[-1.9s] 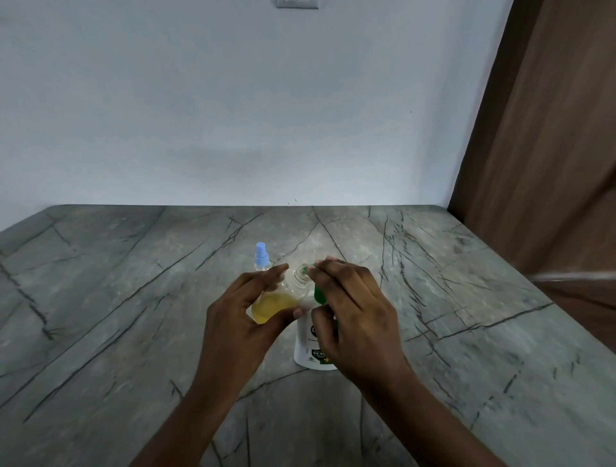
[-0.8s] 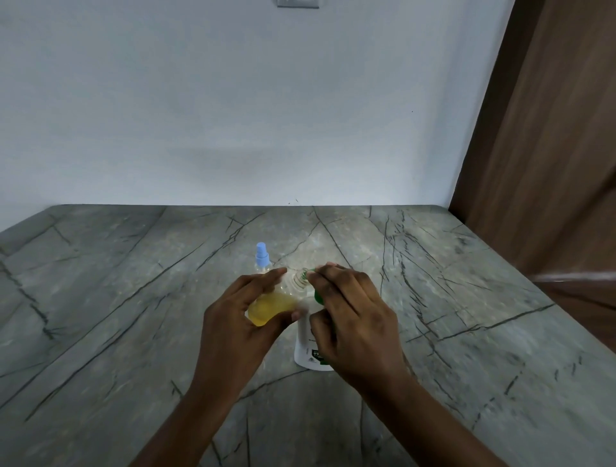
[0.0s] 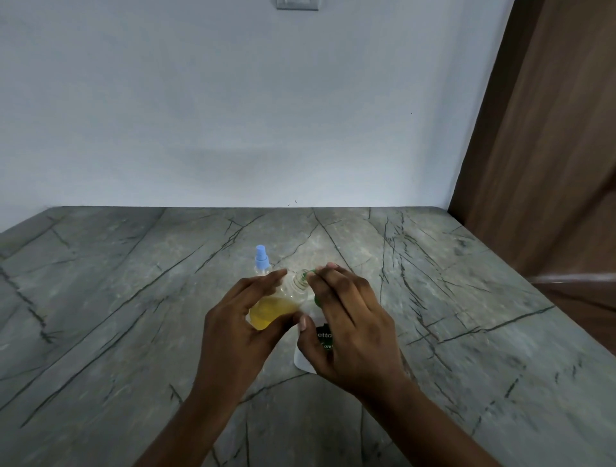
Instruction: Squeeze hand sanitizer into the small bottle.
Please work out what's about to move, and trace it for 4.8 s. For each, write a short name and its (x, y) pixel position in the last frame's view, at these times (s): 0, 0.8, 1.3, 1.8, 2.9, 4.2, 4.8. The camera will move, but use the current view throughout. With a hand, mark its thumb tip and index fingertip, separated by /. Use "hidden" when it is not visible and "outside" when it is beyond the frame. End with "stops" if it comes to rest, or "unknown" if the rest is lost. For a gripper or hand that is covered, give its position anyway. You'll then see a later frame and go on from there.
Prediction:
right hand: (304, 308)/(313, 273) (311, 295)/(313, 271) (308, 302)/(312, 278) (312, 295)/(314, 270) (314, 298)/(315, 275) (313, 295)/(315, 272) (311, 295)/(313, 269)

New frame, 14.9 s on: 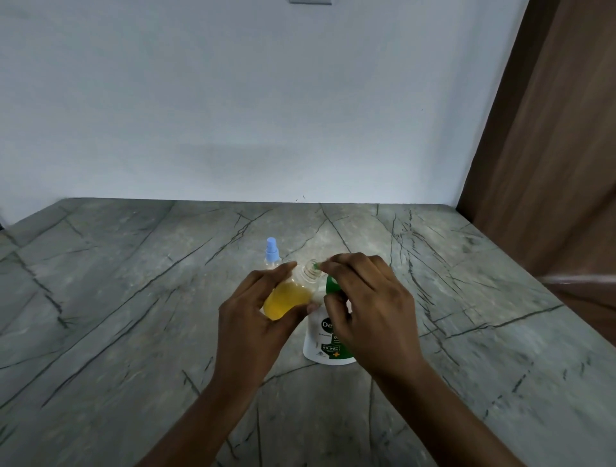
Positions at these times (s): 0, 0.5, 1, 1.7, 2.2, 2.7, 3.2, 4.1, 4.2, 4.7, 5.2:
right hand: (333, 281)/(324, 263) (333, 281)/(323, 266) (334, 277)/(324, 261) (335, 278)/(323, 262) (336, 282)/(324, 266) (337, 277)/(324, 263) (337, 280)/(323, 266) (323, 282)/(322, 265) (322, 281)/(323, 265) (320, 294)/(326, 268) (321, 288)/(326, 260)

